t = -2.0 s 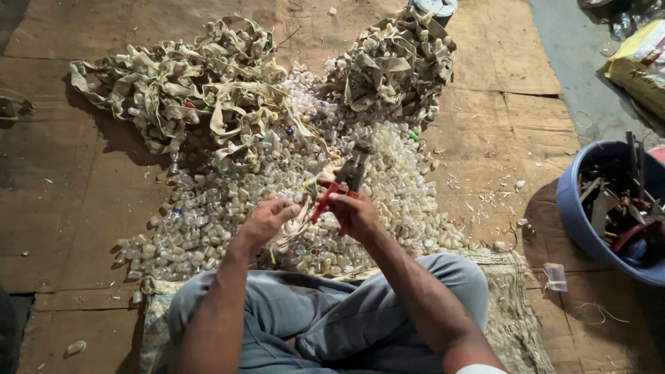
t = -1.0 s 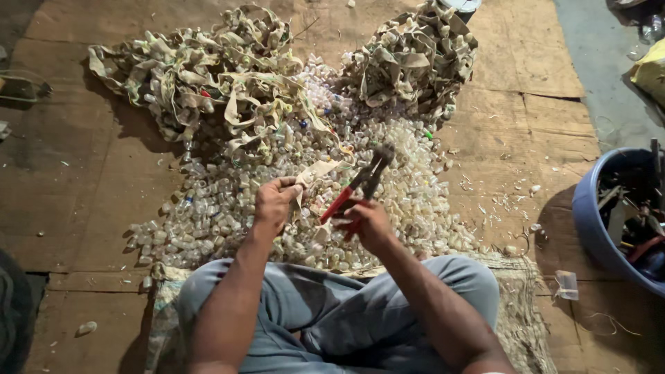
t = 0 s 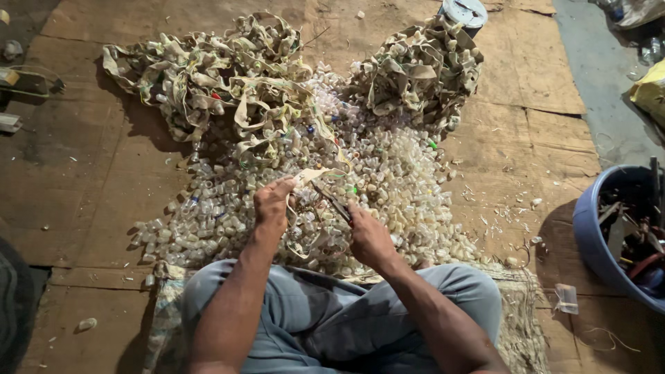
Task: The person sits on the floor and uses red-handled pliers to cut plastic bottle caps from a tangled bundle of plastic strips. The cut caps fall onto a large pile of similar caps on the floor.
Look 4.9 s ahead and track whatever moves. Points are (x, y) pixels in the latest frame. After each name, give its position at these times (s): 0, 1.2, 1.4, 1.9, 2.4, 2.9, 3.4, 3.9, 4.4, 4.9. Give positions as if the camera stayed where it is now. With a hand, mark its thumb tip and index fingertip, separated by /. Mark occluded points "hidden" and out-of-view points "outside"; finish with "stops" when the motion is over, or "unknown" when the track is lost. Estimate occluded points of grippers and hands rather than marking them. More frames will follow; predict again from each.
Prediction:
red-handled pliers: (339, 208) (337, 209) (335, 204) (347, 204) (349, 194) (343, 197) (348, 194) (332, 206) (328, 208) (338, 209)
left hand: (293, 183)/(291, 180) (301, 188)/(302, 181) (289, 186)/(292, 178) (296, 191)/(300, 182) (297, 189)/(301, 181) (302, 190)/(305, 183) (289, 183)/(289, 177) (296, 186)/(297, 179) (297, 182)/(298, 176) (286, 175)/(277, 165)
right hand: (361, 228)/(353, 201) (359, 229)/(346, 198) (345, 229)/(338, 226) (327, 220)/(320, 222) (339, 234)/(332, 215) (339, 234)/(328, 210) (361, 228)/(349, 200) (357, 231)/(344, 195) (328, 228)/(341, 236) (334, 218)/(343, 233)

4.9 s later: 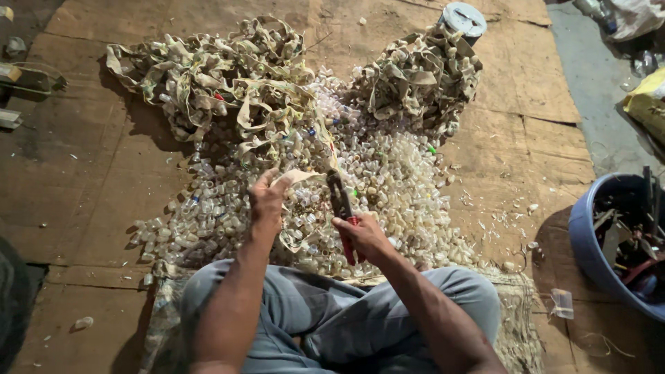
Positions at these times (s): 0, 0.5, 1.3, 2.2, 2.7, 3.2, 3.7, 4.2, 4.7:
red-handled pliers: (342, 211) (345, 212) (364, 236) (364, 236) (360, 213) (364, 190) (338, 212) stops
long beige strip: (296, 177) (297, 182) (339, 201) (335, 205) (302, 186) (294, 180) stops
left hand: (289, 177)/(281, 166) (286, 178)/(288, 182) (331, 222)/(325, 218) (332, 212)/(330, 211) (322, 202)/(319, 199) (308, 196)/(306, 202) (304, 192)/(301, 194) stops
right hand: (337, 220)/(345, 236) (342, 227)/(346, 236) (353, 197)/(346, 197) (351, 201)/(344, 210) (356, 234)/(366, 233) (357, 221)/(356, 217) (345, 240)/(345, 232) (348, 238)/(355, 233) (354, 238)/(358, 235)

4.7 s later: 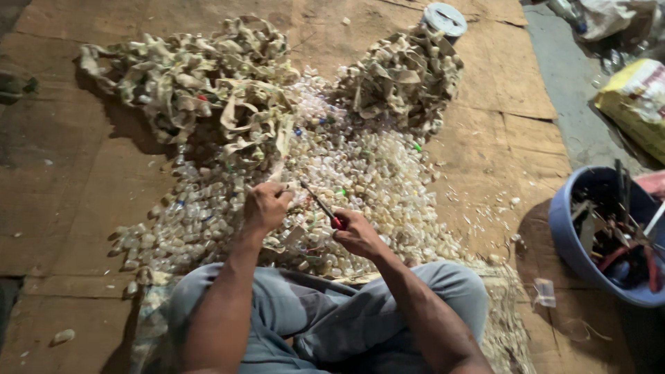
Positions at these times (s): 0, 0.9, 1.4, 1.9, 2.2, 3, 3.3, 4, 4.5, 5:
red-handled pliers: (325, 209) (346, 204) (355, 203) (347, 229) (347, 229) (347, 229) (347, 229) (343, 214) (346, 188) (317, 207)
long beige strip: (276, 176) (253, 170) (290, 177) (304, 182) (314, 189) (310, 190) (314, 194) (291, 175) (282, 170) (275, 164)
left hand: (290, 193)/(286, 191) (250, 183)/(248, 184) (298, 195)/(294, 190) (318, 216)/(321, 201) (319, 217)/(327, 196) (313, 202)/(307, 193) (318, 206)/(319, 191) (304, 191)/(302, 186) (298, 186)/(296, 181) (288, 179)/(286, 172)
right hand: (338, 234)/(342, 231) (322, 227)/(321, 230) (329, 220)/(327, 221) (342, 203)/(350, 196) (328, 207)/(319, 207) (321, 201)/(321, 199) (324, 203)/(325, 200) (345, 224)/(358, 212) (343, 215)/(341, 208) (331, 237)/(333, 233)

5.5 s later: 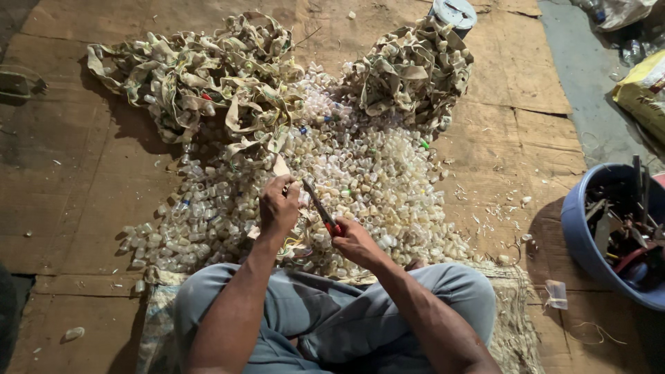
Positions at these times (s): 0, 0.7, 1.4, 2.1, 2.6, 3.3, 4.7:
red-handled pliers: (322, 211) (322, 214) (324, 209) (334, 211) (345, 217) (348, 225) (344, 222)
long beige strip: (282, 169) (286, 170) (287, 170) (275, 172) (277, 176) (331, 196) (301, 180)
left hand: (295, 184)/(292, 180) (300, 186)/(299, 182) (301, 187)/(299, 183) (281, 180)/(272, 165) (276, 178)/(281, 174) (335, 228)/(335, 227) (314, 193)/(311, 189)
right hand: (333, 241)/(336, 237) (323, 236)/(334, 237) (321, 228)/(334, 237) (327, 222)/(334, 232) (339, 225)/(343, 233) (342, 202)/(341, 196) (338, 218)/(350, 208)

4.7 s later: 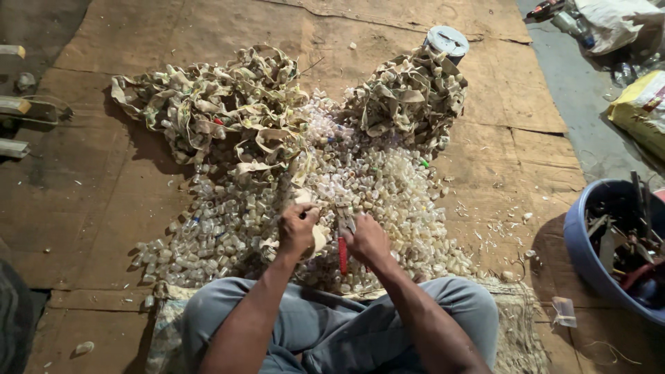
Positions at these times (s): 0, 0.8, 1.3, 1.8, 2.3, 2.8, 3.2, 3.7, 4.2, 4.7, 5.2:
red-handled pliers: (345, 239) (349, 217) (351, 210) (346, 216) (327, 227) (319, 227) (321, 227) (337, 216) (337, 215) (343, 241) (343, 241)
long beige strip: (303, 199) (290, 198) (291, 195) (284, 196) (280, 195) (283, 194) (287, 195) (274, 190) (288, 200) (318, 208) (341, 214)
left hand: (316, 211)/(313, 207) (297, 200)/(295, 197) (302, 202)/(299, 200) (294, 200)/(291, 199) (290, 198)/(286, 198) (294, 198)/(291, 198) (297, 202)/(294, 200) (282, 195)/(279, 193) (292, 207)/(286, 187) (314, 210)/(322, 205) (330, 225)/(332, 223)
right hand: (340, 235)/(351, 225) (339, 234)/(343, 230) (344, 222)/(341, 221) (344, 225)/(345, 227) (333, 252)/(334, 247) (332, 255)/(330, 247) (333, 248)/(333, 242) (330, 232)/(337, 246) (334, 232)/(332, 235) (340, 223)/(344, 213) (349, 210)/(342, 206)

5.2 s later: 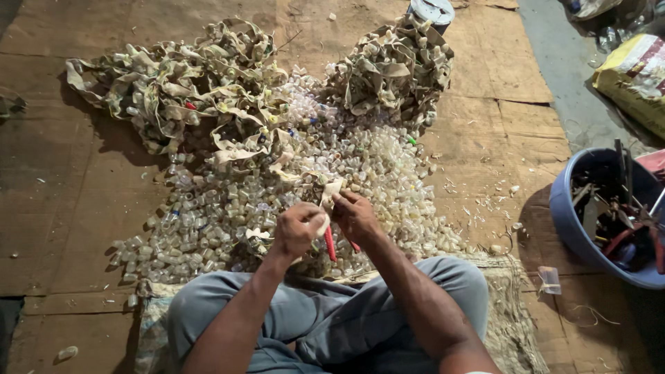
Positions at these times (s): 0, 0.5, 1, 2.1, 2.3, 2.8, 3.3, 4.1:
red-handled pliers: (335, 231) (335, 231) (335, 231) (330, 198) (338, 192) (318, 222) (312, 218) (324, 215)
long beige strip: (328, 199) (314, 196) (305, 194) (287, 184) (284, 184) (277, 182) (282, 179) (274, 185)
left hand: (318, 212)/(320, 209) (314, 205)/(310, 198) (308, 202)/(298, 186) (291, 192)/(280, 181) (290, 189)/(280, 178) (284, 186)/(269, 178) (290, 186)/(275, 177) (272, 181)/(268, 173)
right hand: (337, 195)/(330, 190) (322, 207)/(321, 198) (331, 198)/(325, 193) (335, 223)/(336, 221) (335, 217)/(334, 214) (329, 250)/(323, 243) (321, 248)/(317, 244) (323, 225)/(330, 231)

